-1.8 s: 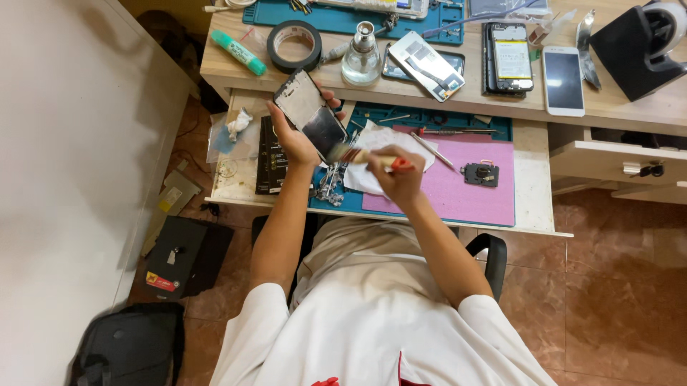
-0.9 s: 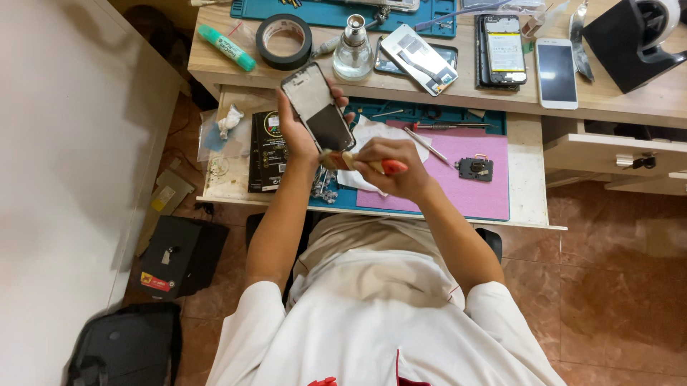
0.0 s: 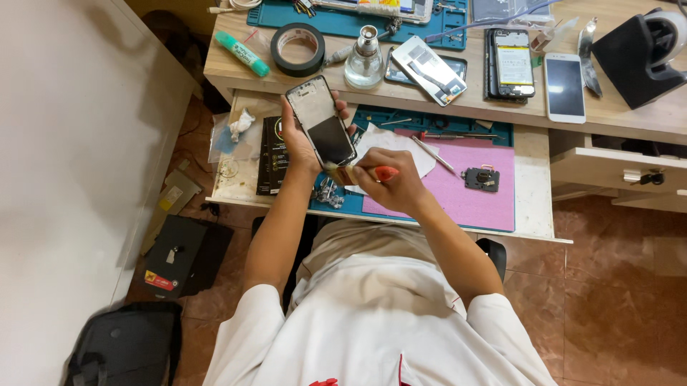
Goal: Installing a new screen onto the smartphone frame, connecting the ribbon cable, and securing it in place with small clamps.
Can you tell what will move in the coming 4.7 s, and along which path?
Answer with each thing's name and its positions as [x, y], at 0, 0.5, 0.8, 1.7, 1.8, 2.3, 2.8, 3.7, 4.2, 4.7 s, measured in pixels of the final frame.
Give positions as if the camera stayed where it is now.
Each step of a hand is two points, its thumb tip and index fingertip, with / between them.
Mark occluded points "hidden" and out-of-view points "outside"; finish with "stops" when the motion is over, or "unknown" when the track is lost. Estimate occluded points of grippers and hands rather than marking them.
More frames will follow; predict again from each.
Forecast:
opened smartphone frame: [320, 122] [328, 138] [323, 132] [313, 115] [309, 113] [274, 109] [311, 123] [372, 194] [389, 181] [376, 163]
paintbrush with red-tipped handle: [361, 174] [375, 106] [367, 112] [385, 162] [387, 151] [330, 146] stops
left hand: [282, 106]/[338, 99] [295, 118]/[344, 115] [287, 111]/[334, 104] [270, 104]/[324, 88] [263, 103]/[318, 85] [222, 108]/[270, 82] [261, 122]/[306, 92] [362, 162]/[399, 185] [390, 176]/[388, 159] [366, 157]/[368, 147]
right hand: [358, 174]/[356, 179] [373, 112]/[377, 104] [362, 122]/[366, 113] [382, 166]/[388, 172] [387, 161]/[388, 154] [343, 172]/[330, 166] [380, 142]/[368, 122] [405, 183]/[404, 176] [472, 163]/[470, 163] [496, 166]/[490, 171]

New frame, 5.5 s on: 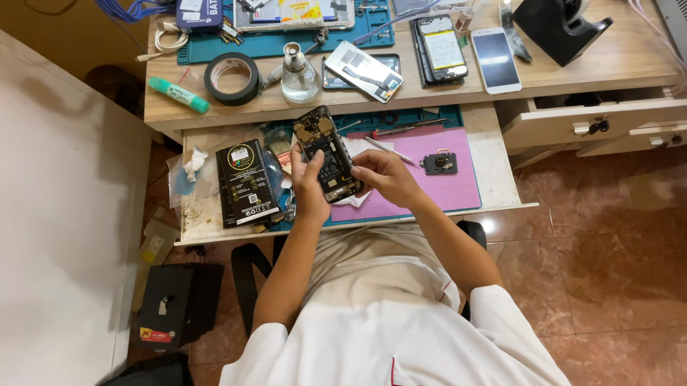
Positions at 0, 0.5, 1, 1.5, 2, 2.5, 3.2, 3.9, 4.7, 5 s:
opened smartphone frame: [327, 155] [342, 168] [350, 174] [347, 177] [350, 196] [339, 210] [334, 215] [336, 212] stops
left hand: [320, 155]/[311, 143] [346, 169]/[340, 151] [348, 176]/[358, 159] [361, 182]/[341, 164] [370, 199]/[357, 175] [346, 198]/[345, 158] [360, 193]/[347, 177] [358, 193]/[342, 178] [348, 190]/[338, 175] [348, 191]/[339, 174]
right hand: [355, 176]/[348, 169] [370, 195]/[363, 179] [464, 171]/[461, 166] [454, 171]/[454, 169] [406, 175]/[403, 173] [371, 182]/[366, 183] [372, 191]/[365, 192] [363, 185]/[363, 178] stops

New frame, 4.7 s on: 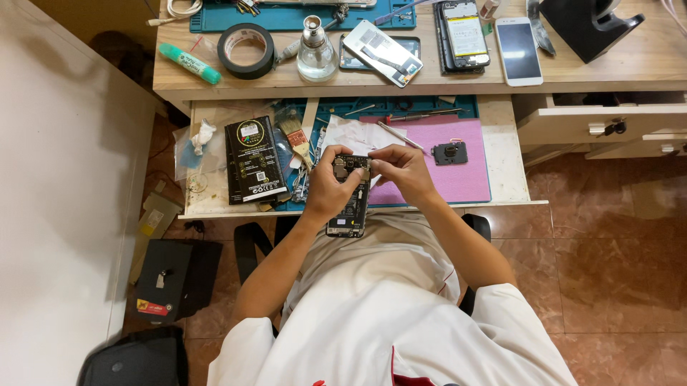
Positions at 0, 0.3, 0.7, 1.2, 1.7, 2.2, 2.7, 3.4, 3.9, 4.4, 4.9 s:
opened smartphone frame: [349, 196] [349, 196] [349, 196] [352, 193] [356, 191] [353, 164] [375, 155] [356, 148] [324, 146] [318, 151] [323, 148]
replacement screen with ribbon cable: [382, 53] [382, 53] [382, 53] [382, 53] [382, 53] [382, 53] [382, 53] [382, 53] [382, 53] [380, 48] [393, 34]
left hand: [360, 174]/[350, 157] [359, 175]/[351, 156] [360, 174]/[350, 157] [361, 170]/[352, 154] [362, 167]/[353, 151] [353, 143]/[332, 129] [360, 148]/[360, 137] [366, 152]/[349, 132] [311, 156]/[332, 132] [298, 165]/[332, 130] [306, 161]/[335, 128]
right hand: [373, 169]/[371, 161] [371, 171]/[371, 159] [370, 169]/[371, 149] [370, 168]/[370, 150] [371, 169]/[377, 141] [367, 180]/[365, 180] [387, 169]/[383, 164] [361, 172]/[359, 157] [395, 117]/[397, 106] [383, 80]/[406, 38] [390, 72]/[413, 46]

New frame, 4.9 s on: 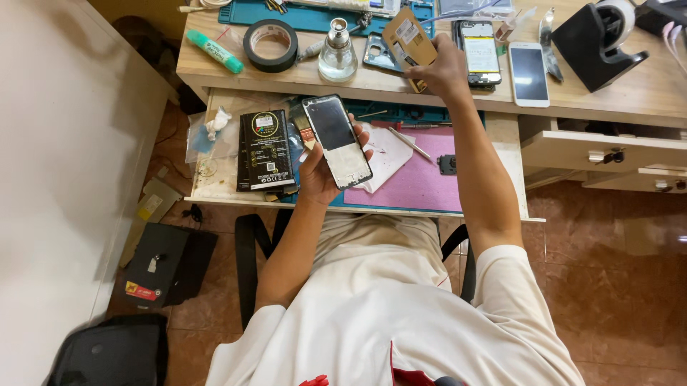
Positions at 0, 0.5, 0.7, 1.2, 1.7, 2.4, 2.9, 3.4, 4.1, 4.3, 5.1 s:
opened smartphone frame: [337, 142] [344, 147] [345, 148] [340, 146] [331, 145] [318, 139] [322, 140] [336, 140] [344, 146] [346, 148] [356, 153]
replacement screen with ribbon cable: [411, 45] [416, 104] [409, 121] [416, 127] [389, 140] [383, 161] [376, 156] [360, 148] [356, 148] [357, 150] [363, 151]
left hand: [319, 152]/[350, 124] [326, 155]/[357, 128] [327, 157]/[356, 128] [327, 162]/[351, 126] [323, 166]/[339, 119] [310, 165]/[321, 114] [328, 167]/[324, 126] [351, 172]/[341, 130] [362, 181]/[350, 146] [363, 181]/[352, 146] [370, 183]/[364, 134]
right hand: [405, 80]/[429, 58] [412, 135]/[418, 107] [442, 134]/[421, 120] [442, 142]/[413, 129] [387, 182]/[408, 120] [387, 202]/[413, 134] [380, 199]/[410, 128] [367, 185]/[389, 118] [359, 188]/[373, 127] [359, 191]/[370, 130] [362, 194]/[364, 148]

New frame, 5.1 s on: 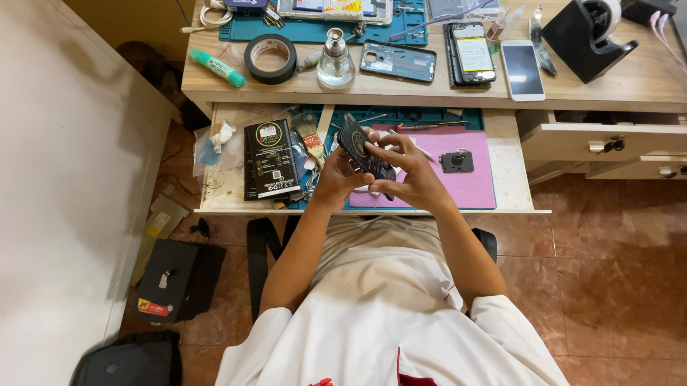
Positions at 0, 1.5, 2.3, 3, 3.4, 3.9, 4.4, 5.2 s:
opened smartphone frame: [362, 155] [375, 152] [376, 154] [387, 168] [392, 174] stops
left hand: [377, 184]/[368, 137] [366, 161]/[370, 142] [359, 165]/[369, 142] [385, 174]/[389, 157] [387, 181]/[394, 166] [389, 181]/[397, 166] [392, 186]/[399, 169] [393, 185]/[400, 169]
right hand: [370, 195]/[369, 150] [406, 173]/[407, 161] [385, 188]/[415, 140] [398, 164]/[413, 115] [390, 164]/[377, 124] [389, 162]/[375, 125] [395, 169]/[378, 133] [394, 166]/[376, 130]

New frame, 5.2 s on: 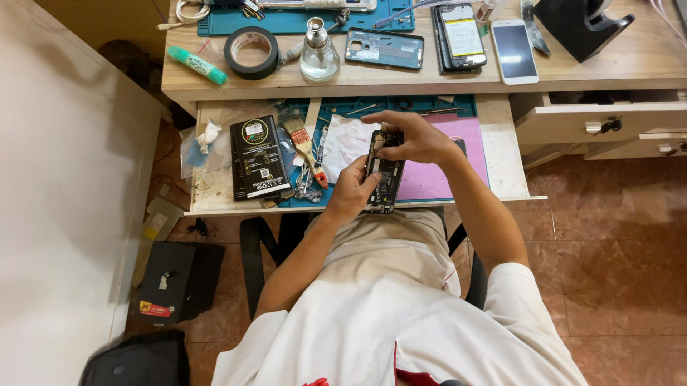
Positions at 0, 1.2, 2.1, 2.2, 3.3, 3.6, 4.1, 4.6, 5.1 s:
opened smartphone frame: [383, 172] [380, 176] [383, 176] [384, 176] [379, 176] [379, 173] [378, 175] [379, 175] [354, 149]
left hand: [381, 179]/[388, 162] [380, 173]/[390, 166] [381, 175]/[391, 168] [381, 176]/[391, 169] [381, 174]/[389, 166] [378, 172]/[386, 162] [375, 175]/[383, 163] [376, 175]/[385, 165] [341, 149]/[347, 143]
right hand: [381, 160]/[361, 123] [385, 157]/[368, 122] [379, 163]/[363, 122] [379, 165]/[363, 123] [387, 149]/[378, 107] [382, 162]/[372, 108] [378, 162]/[365, 111] [379, 164]/[364, 109] [363, 187]/[369, 154]

